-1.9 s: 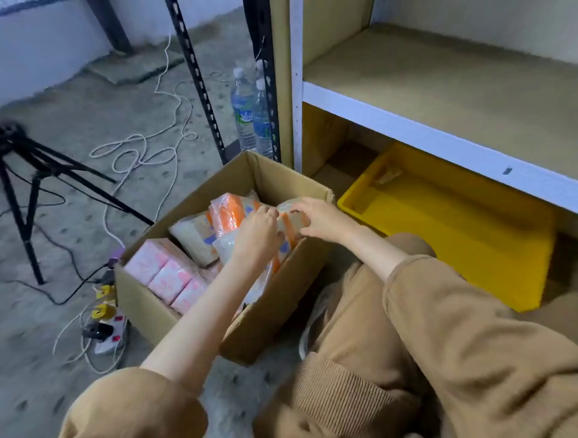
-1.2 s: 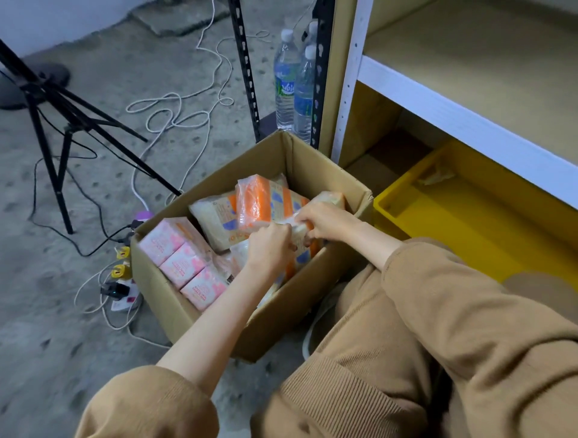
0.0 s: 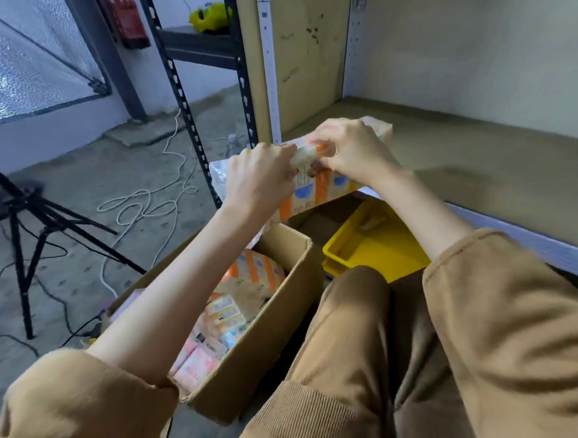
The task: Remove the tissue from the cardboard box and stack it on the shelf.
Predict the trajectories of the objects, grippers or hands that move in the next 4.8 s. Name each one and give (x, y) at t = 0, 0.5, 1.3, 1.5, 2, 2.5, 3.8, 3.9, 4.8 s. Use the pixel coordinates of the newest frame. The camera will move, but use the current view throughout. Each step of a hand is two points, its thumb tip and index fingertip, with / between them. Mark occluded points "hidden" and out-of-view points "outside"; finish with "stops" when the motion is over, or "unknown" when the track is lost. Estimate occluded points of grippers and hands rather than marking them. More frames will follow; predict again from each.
white tissue pack with orange stripes: (303, 176) (384, 132) (374, 139) (379, 133) (361, 121) (344, 101) stops
white tissue pack with orange stripes: (251, 270) (251, 270) (251, 270) (251, 270) (251, 270) (251, 270) (251, 270) (251, 270) (241, 255)
left hand: (285, 159)/(288, 147) (374, 117)/(376, 100) (358, 126)/(351, 129) (369, 126)/(362, 110) (357, 137)/(348, 115) (344, 118)/(334, 101) (296, 239)/(294, 222) (286, 257)/(283, 239) (243, 288)/(248, 253)
right hand: (320, 152)/(307, 135) (401, 110)/(386, 106) (403, 169)/(408, 160) (395, 170)/(404, 162) (381, 157)/(391, 150) (376, 154)/(385, 145) (308, 227)/(305, 213) (296, 240)/(294, 225) (252, 282)/(254, 256)

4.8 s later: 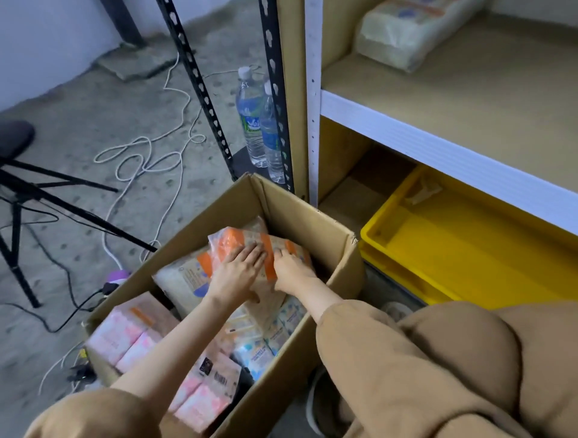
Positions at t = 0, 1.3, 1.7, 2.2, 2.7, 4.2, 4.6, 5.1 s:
white tissue pack with orange stripes: (260, 259) (269, 125) (544, 58) (563, 80) (511, 34) outside outside outside
left hand: (262, 290)/(269, 242) (205, 177)/(208, 123) (489, 114)/(465, 87) (497, 150)/(492, 94) (497, 61)/(472, 34) outside outside (461, 28)/(490, 0)
right hand: (274, 282)/(277, 244) (282, 183)/(280, 103) (551, 91)/(556, 6) (573, 107)/(556, 64) (517, 103)/(539, 58) (484, 91)/(493, 87) (485, 91)/(496, 84) (488, 90)/(500, 81)

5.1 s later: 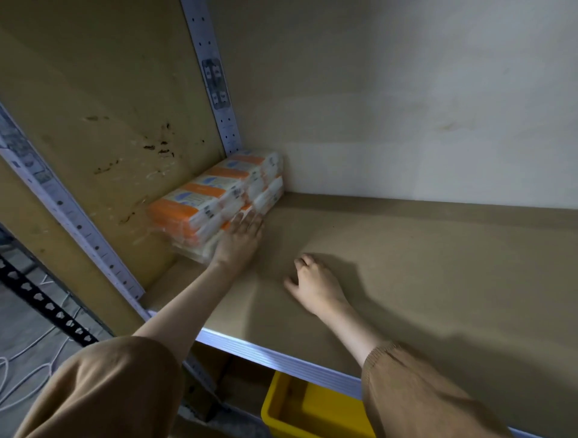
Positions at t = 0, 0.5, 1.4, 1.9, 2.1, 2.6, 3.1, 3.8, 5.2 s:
white tissue pack with orange stripes: outside outside outside outside outside outside outside outside (300, 293)
left hand: (251, 233)/(264, 211) (247, 233)/(254, 209) (227, 346)/(226, 331) outside outside outside outside outside (277, 276)/(261, 281)
right hand: (285, 276)/(297, 260) (285, 275)/(296, 260) (266, 350)/(273, 340) outside outside outside outside outside (352, 320)/(350, 304)

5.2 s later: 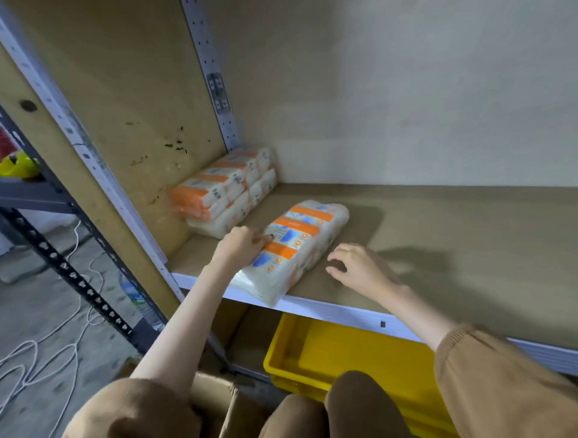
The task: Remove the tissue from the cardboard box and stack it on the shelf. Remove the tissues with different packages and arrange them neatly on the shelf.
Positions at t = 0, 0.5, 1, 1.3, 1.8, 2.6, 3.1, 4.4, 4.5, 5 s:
white tissue pack with orange stripes: (289, 246) (284, 233) (237, 145) (220, 153) (220, 152) (208, 163) stops
left hand: (271, 236)/(260, 242) (284, 273)/(272, 261) (224, 152)/(214, 130) (220, 155)/(210, 140) (224, 167)/(211, 143) (169, 317)/(171, 300) outside outside outside outside
right hand: (327, 264)/(328, 256) (306, 262)/(319, 239) (281, 265)/(294, 263) (283, 241)/(294, 224) (281, 242)/(291, 224) (226, 319)/(224, 306) outside outside outside outside

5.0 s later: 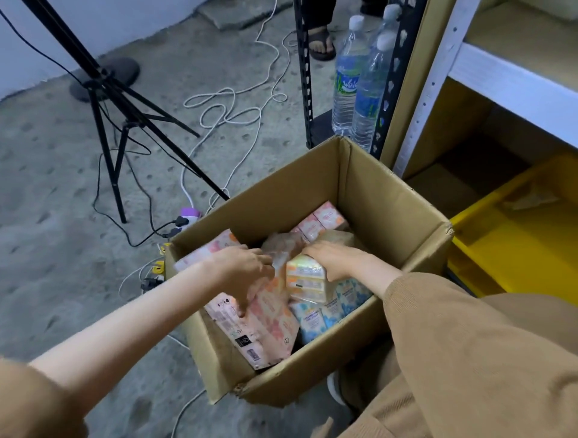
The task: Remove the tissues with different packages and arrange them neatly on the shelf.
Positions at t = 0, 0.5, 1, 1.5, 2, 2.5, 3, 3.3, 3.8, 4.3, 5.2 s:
pink tissue multipack: (242, 303) (242, 299) (221, 248) (233, 223) (238, 229) (237, 222) (224, 208) (183, 185) (358, 114) outside outside
yellow tissue multipack: (316, 269) (316, 269) (320, 266) (312, 278) (312, 273) (320, 271) (335, 249) (355, 211) outside hidden outside
left hand: (251, 312)/(278, 273) (233, 313)/(259, 279) (215, 275)/(233, 214) (248, 245)/(235, 189) (248, 249)/(238, 198) (249, 237)/(234, 196) (243, 211)/(220, 180) (197, 186)/(188, 170) (366, 138)/(348, 82) outside outside
right hand: (317, 276)/(300, 255) (323, 278)/(288, 253) (322, 278)/(310, 253) (323, 299)/(316, 263) (302, 263)/(285, 246) (332, 275)/(304, 248) (334, 256)/(319, 215) (343, 213)/(331, 181) outside unknown

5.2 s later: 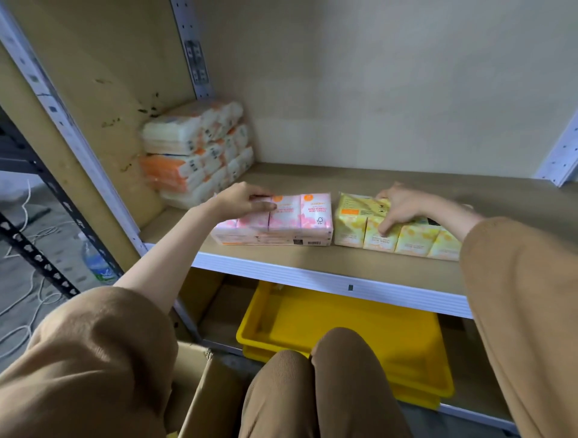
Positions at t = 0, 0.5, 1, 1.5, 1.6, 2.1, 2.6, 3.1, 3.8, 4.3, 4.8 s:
pink tissue multipack: (273, 219) (265, 224) (266, 216) (262, 216) (262, 217) (261, 218) (261, 217) (266, 202) (280, 160) stops
yellow tissue multipack: (400, 228) (402, 228) (400, 225) (406, 222) (406, 216) (402, 192) (410, 230) (397, 213) (363, 165) stops
left hand: (273, 206)/(272, 194) (262, 223)/(256, 216) (263, 219)/(264, 202) (256, 218)/(261, 203) (257, 218)/(261, 203) (256, 218)/(260, 205) (258, 219)/(260, 205) (260, 213)/(262, 195) (275, 167)/(279, 156) (273, 169)/(277, 153) (260, 169)/(265, 151)
right hand: (376, 231)/(375, 194) (380, 232)/(373, 192) (370, 232)/(359, 193) (359, 209)/(347, 214) (367, 200)/(348, 202) (449, 161)/(459, 150) (470, 248)/(480, 223) (404, 221)/(403, 194) (370, 172)/(370, 155) (369, 169)/(368, 151) (367, 170)/(367, 151)

